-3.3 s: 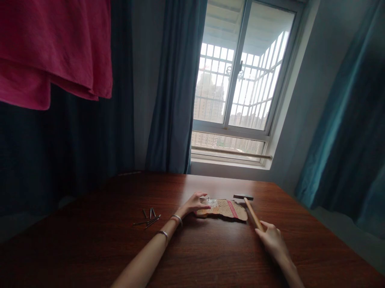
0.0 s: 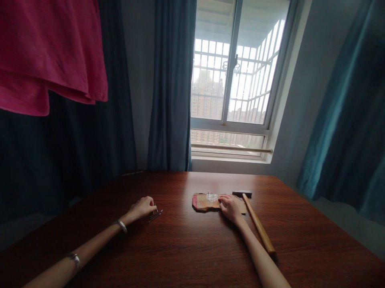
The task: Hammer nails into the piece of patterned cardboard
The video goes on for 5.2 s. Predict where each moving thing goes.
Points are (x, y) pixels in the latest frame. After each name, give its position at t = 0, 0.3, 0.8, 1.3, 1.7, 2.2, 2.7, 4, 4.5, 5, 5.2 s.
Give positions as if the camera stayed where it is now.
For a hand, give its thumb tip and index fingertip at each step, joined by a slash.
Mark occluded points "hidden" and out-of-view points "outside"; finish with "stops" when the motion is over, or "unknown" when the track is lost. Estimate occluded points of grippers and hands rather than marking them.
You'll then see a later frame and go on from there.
metal nail: hidden (155, 207) (165, 200) (208, 198) (211, 197) (219, 195) (218, 197) (210, 195) stops
left hand: (155, 207)/(153, 209) (157, 208)/(155, 210) (166, 200)/(165, 202) (208, 198)/(207, 201) (213, 198)/(213, 201) (209, 201)/(204, 187) (211, 207)/(207, 190) (211, 209)/(208, 191) (204, 201)/(205, 190) (211, 194)/(211, 191) (212, 193)/(212, 193)
right hand: (222, 204)/(218, 201) (222, 204)/(218, 201) (223, 203)/(218, 200) (213, 199)/(209, 198) (213, 200)/(210, 200) (219, 196)/(218, 193) (219, 196)/(218, 194) (212, 195)/(210, 195) stops

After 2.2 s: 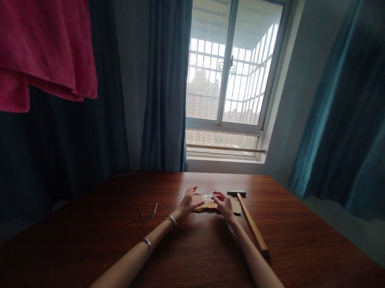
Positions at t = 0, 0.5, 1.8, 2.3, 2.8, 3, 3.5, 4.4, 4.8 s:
metal nail: (214, 195) (213, 197) (205, 195) stops
left hand: (204, 202)/(199, 188) (206, 208)/(202, 190) (205, 210)/(202, 192) (198, 202)/(200, 190) (206, 195)/(206, 192) (207, 194)/(206, 194) stops
right hand: (214, 196)/(213, 193) (214, 197)/(213, 194) (207, 195)/(205, 196) (207, 196)/(205, 197) (207, 195)/(206, 197) (207, 196)/(206, 197) (207, 196)/(206, 198) (246, 210)/(255, 207) (248, 216)/(249, 218)

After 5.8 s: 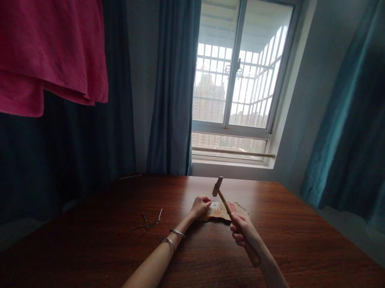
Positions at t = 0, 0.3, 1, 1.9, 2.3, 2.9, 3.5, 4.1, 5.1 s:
wooden-handled hammer: (232, 214) (231, 215) (231, 214) (230, 215) (230, 216) (229, 216) (230, 217) (230, 217) (252, 216)
right hand: (231, 212)/(230, 216) (230, 213)/(230, 218) (231, 213)/(230, 219) (230, 214)/(231, 221) (230, 215)/(230, 222) (229, 216)/(229, 222) (230, 216)/(230, 222) (230, 216)/(232, 223) (250, 221)/(249, 212)

